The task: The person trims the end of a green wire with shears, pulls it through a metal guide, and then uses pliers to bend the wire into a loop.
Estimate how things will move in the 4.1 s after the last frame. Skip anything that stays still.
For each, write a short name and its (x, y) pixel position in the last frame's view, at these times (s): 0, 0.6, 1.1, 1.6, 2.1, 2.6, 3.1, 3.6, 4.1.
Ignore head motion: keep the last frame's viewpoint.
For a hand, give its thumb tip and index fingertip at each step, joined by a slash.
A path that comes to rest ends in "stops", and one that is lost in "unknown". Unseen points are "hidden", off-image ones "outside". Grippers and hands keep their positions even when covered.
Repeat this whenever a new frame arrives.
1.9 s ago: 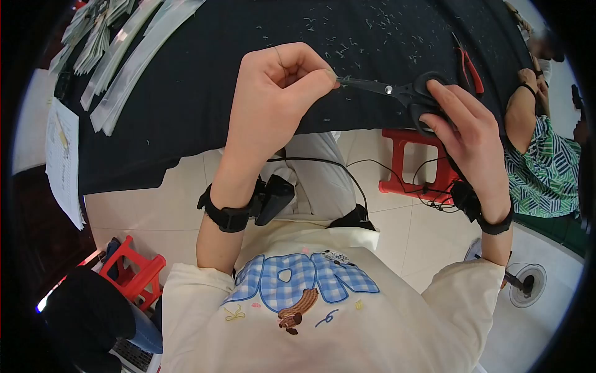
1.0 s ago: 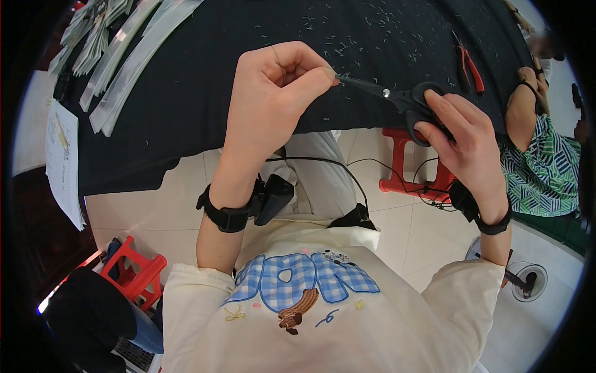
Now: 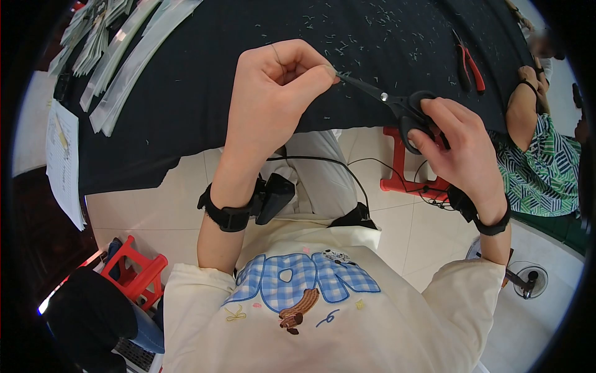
right hand: (413, 135)/(425, 115) (413, 135)/(427, 120) (411, 135)/(429, 123) (409, 135)/(426, 124) (411, 134)/(428, 125) (412, 136)/(429, 127) (409, 134)/(426, 124) stops

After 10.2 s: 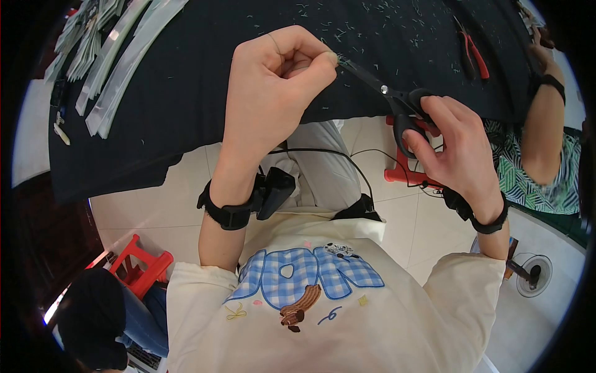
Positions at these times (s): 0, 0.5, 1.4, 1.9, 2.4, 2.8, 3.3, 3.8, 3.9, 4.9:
right hand: (409, 134)/(426, 120) (409, 131)/(423, 117) (409, 133)/(425, 120) (411, 135)/(427, 122) (410, 133)/(426, 118) (409, 133)/(426, 120) (403, 134)/(417, 120) (400, 131)/(415, 117) (399, 131)/(414, 117) (393, 131)/(411, 124)

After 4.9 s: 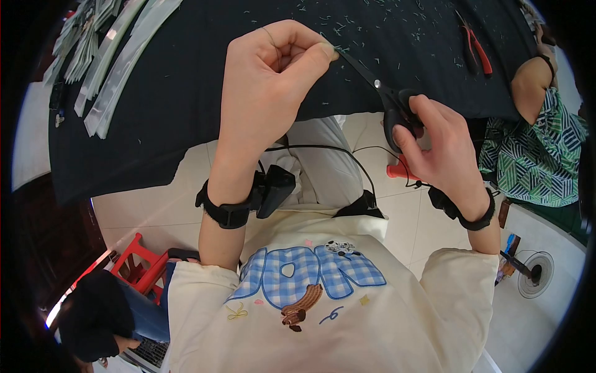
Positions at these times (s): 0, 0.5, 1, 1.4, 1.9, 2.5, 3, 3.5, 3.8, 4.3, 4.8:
right hand: (394, 127)/(413, 120) (395, 134)/(413, 128) (408, 138)/(411, 135) (401, 138)/(406, 139) (399, 139)/(396, 140) (399, 139)/(411, 136) (395, 140)/(414, 130) (393, 134)/(411, 123) (392, 134)/(411, 120) (395, 132)/(412, 113) (391, 132)/(408, 117)

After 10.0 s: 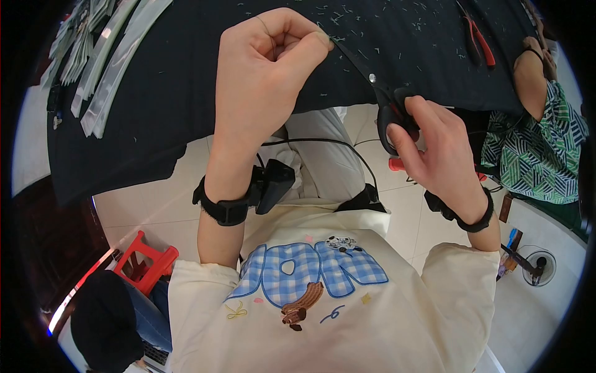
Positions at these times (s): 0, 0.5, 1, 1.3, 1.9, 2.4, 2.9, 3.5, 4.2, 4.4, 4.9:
black scissors: (380, 88) (379, 87) (377, 87) (377, 87) (378, 85) (380, 87) (418, 26) (413, 15) (504, 17) stops
thin green wire: (332, 39) (330, 37) (328, 37) (328, 38) (329, 38) (330, 39) (338, 32) (391, 64) (448, 123) (467, 138) (502, 69)
left hand: (318, 39)/(322, 44) (316, 41)/(320, 45) (316, 40)/(321, 45) (315, 40)/(319, 44) (315, 42)/(320, 46) (317, 42)/(321, 46) (327, 39)/(331, 42) (346, 88)/(380, 81) (408, 144)/(424, 158) (416, 161)/(427, 175) (404, 100)/(465, 116)

